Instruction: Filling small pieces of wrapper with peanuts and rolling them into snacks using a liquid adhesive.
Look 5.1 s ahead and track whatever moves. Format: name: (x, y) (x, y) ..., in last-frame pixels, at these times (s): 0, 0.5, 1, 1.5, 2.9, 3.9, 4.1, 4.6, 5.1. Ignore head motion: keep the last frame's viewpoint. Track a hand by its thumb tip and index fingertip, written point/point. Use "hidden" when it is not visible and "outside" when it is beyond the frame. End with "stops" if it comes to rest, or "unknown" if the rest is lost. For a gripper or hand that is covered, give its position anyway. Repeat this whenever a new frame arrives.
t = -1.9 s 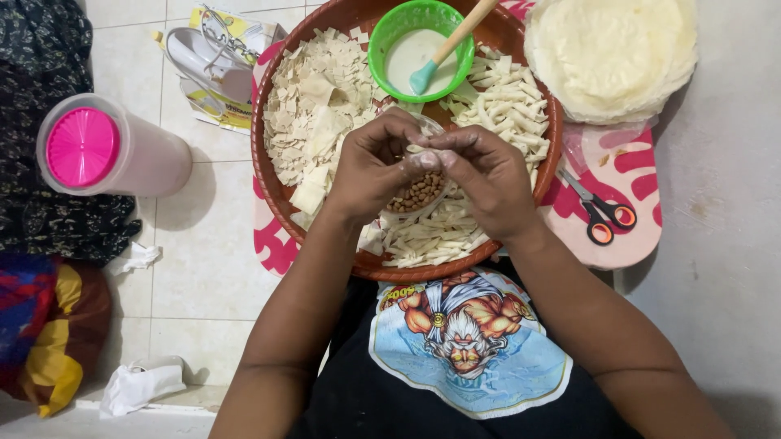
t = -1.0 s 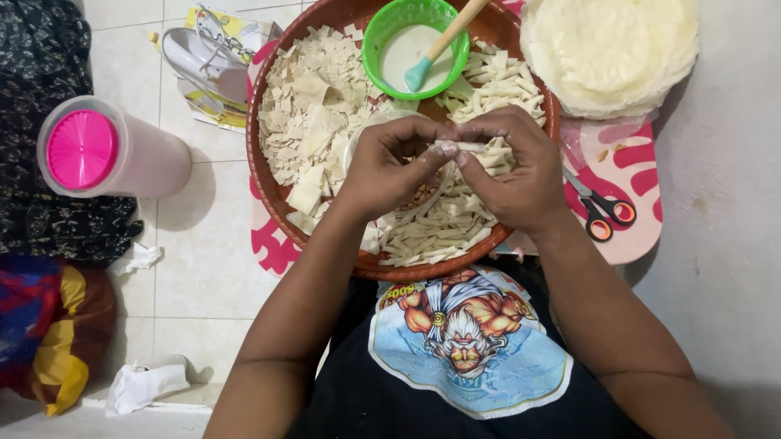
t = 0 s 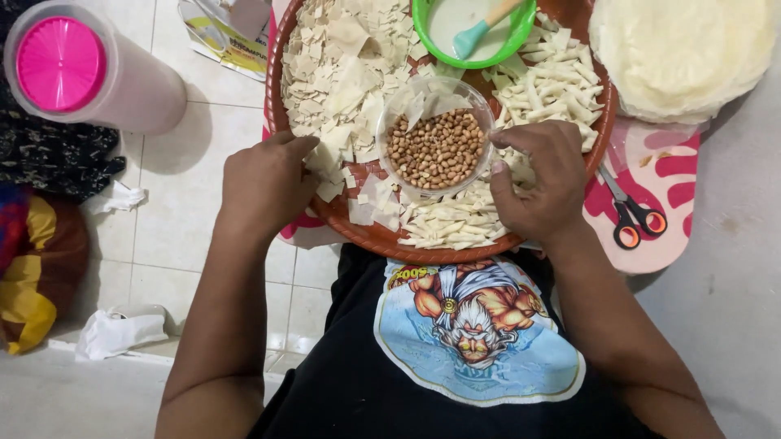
thin pale wrapper piece: (322, 159) (320, 162) (332, 142) (403, 161) (384, 132) (424, 122) (430, 132) (428, 148) (417, 162)
black and orange scissors: (627, 209) (627, 209) (627, 209) (627, 209) (622, 225) (491, 187) (490, 173) (480, 181) (454, 173)
left hand: (307, 184)/(312, 149) (299, 179)/(304, 152) (314, 141)/(324, 127) (391, 141)/(409, 144) (385, 129)/(390, 115) (417, 134)/(422, 130) (427, 151)/(433, 140) (430, 152)/(436, 154) (419, 165)/(424, 166)
right hand: (499, 156)/(496, 132) (493, 153)/(486, 135) (458, 162)/(440, 144) (417, 150)/(424, 136) (619, 254)/(643, 234) (527, 224)/(482, 194) (535, 201)/(476, 178) (532, 210)/(467, 185) (472, 201)/(453, 189)

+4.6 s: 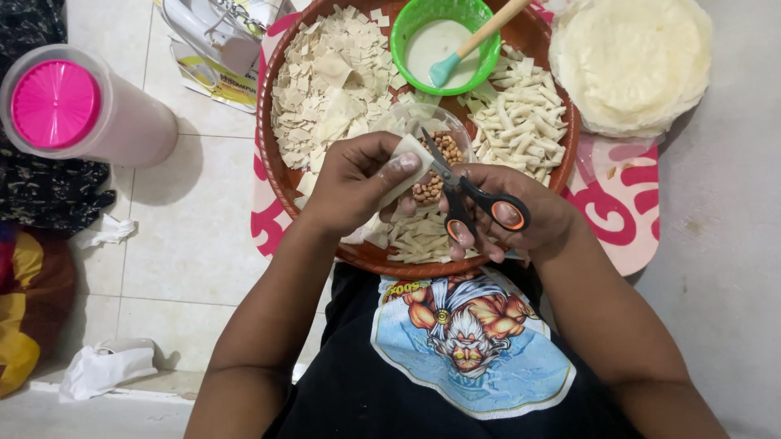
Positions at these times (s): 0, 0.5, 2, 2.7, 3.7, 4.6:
thin pale wrapper piece: (409, 161) (399, 174) (413, 142) (372, 139) (330, 137) (377, 104)
black and orange scissors: (460, 190) (435, 182) (438, 202) (443, 198) (610, 216) (617, 220)
left hand: (411, 164)/(416, 166) (401, 177)/(406, 178) (407, 147)/(413, 149) (364, 130)/(376, 132) (326, 148)/(315, 135) (374, 107)/(368, 93)
right hand: (508, 213)/(448, 194) (452, 207)/(434, 198) (448, 234)/(447, 203) (453, 233)/(447, 192) (606, 242)/(626, 234) (619, 366)/outside

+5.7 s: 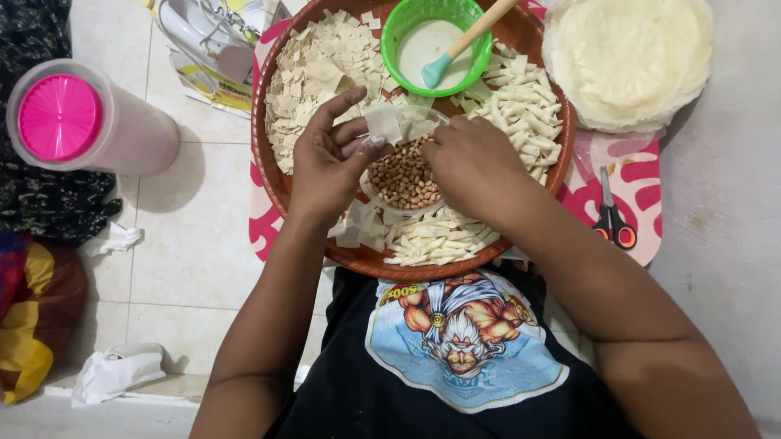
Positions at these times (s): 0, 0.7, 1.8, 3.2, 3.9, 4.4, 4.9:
thin pale wrapper piece: (388, 124) (390, 130) (407, 137) (406, 155) (417, 147) stops
left hand: (376, 141)/(359, 94) (381, 146)/(369, 107) (389, 136)/(386, 103) (401, 156)/(403, 149) stops
right hand: (437, 173)/(437, 157) (433, 163)/(436, 150) (424, 156)/(416, 150) (419, 154)/(420, 146) (429, 153)/(422, 132) (422, 158)/(425, 148) (426, 160)/(423, 152)

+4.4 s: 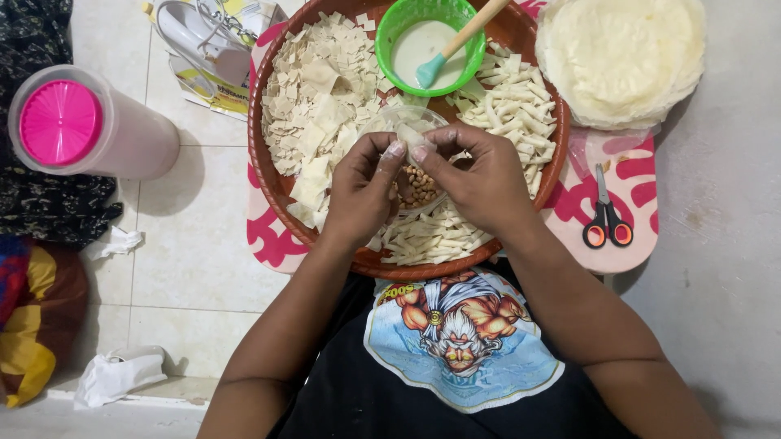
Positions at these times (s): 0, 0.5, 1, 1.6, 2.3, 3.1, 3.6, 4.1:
left hand: (395, 149)/(404, 151) (394, 150)/(403, 150) (406, 152)/(397, 150) (403, 162)/(395, 151) (409, 145)/(382, 125) (417, 145)/(386, 130) (413, 147)/(385, 135) (406, 150)/(385, 132)
right hand: (419, 154)/(422, 144) (422, 156)/(420, 148) (424, 162)/(419, 151) (432, 155)/(422, 146) (430, 151)/(422, 133) (439, 160)/(414, 139) (430, 158)/(415, 140) (437, 143)/(425, 136)

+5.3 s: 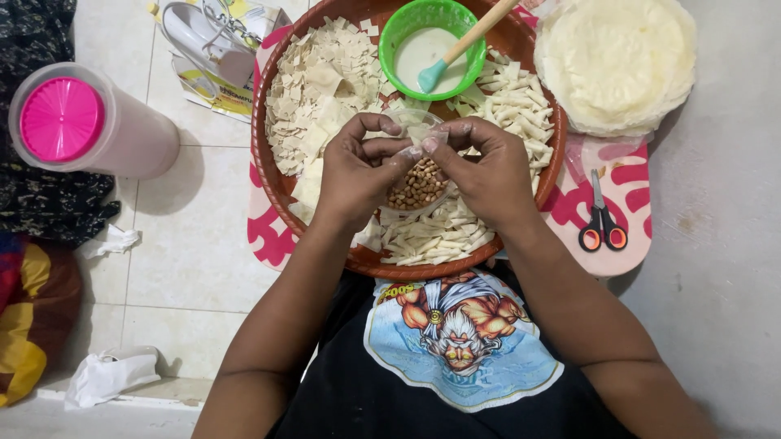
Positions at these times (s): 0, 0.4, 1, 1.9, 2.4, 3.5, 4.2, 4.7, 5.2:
thin pale wrapper piece: (421, 138) (420, 138) (419, 135) (402, 89) (394, 40) (412, 45) (397, 36) (431, 28) (428, 72)
teal silicone brush with wooden handle: (464, 44) (464, 44) (464, 44) (464, 44) (449, 30) (459, 3) (462, 31) (467, 47) (467, 47)
left hand: (413, 153)/(391, 136) (413, 152)/(389, 132) (414, 149)/(380, 129) (388, 97)/(363, 64) (388, 53)/(374, 17) (407, 53)/(399, 13) (391, 49)/(376, 5) (406, 38)/(386, 11) (418, 88)/(385, 57)
right hand: (429, 145)/(434, 137) (434, 136)/(433, 132) (434, 135)/(436, 131) outside outside outside outside (472, 32)/(456, 15) (443, 81)/(440, 70)

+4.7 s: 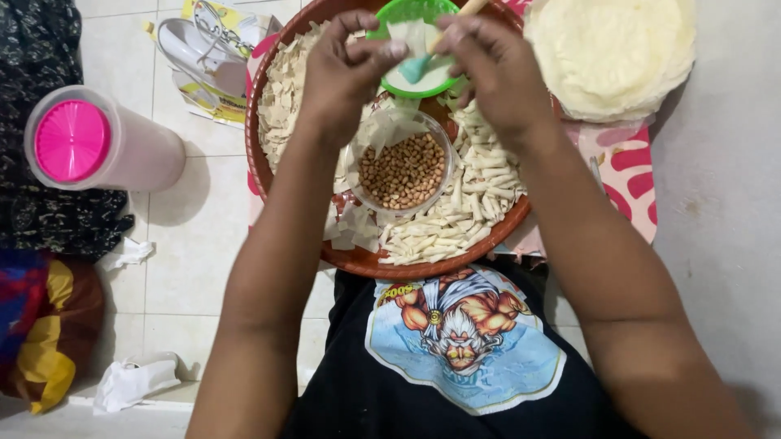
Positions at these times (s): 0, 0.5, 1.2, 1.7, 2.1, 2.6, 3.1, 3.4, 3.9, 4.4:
thin pale wrapper piece: (416, 38) (414, 79) (416, 98) (415, 117) (410, 124) (416, 134) (422, 142) (423, 135) (417, 115) (419, 118)
left hand: (393, 49)/(373, 25) (406, 95)/(373, 68) (410, 107)/(368, 82) (420, 116)/(377, 95) (423, 132)/(383, 97) (429, 136)/(392, 100) (425, 137)/(395, 103) (432, 130)/(392, 101) (423, 125)/(395, 105) (410, 114)/(392, 90)
right hand: (455, 39)/(440, 24) (428, 87)/(425, 76) (429, 103)/(419, 99) (438, 118)/(412, 117) (442, 116)/(404, 126) (441, 121)/(408, 136) (436, 127)/(404, 152) (441, 118)/(397, 158) (452, 102)/(416, 123) (418, 135)/(426, 109)

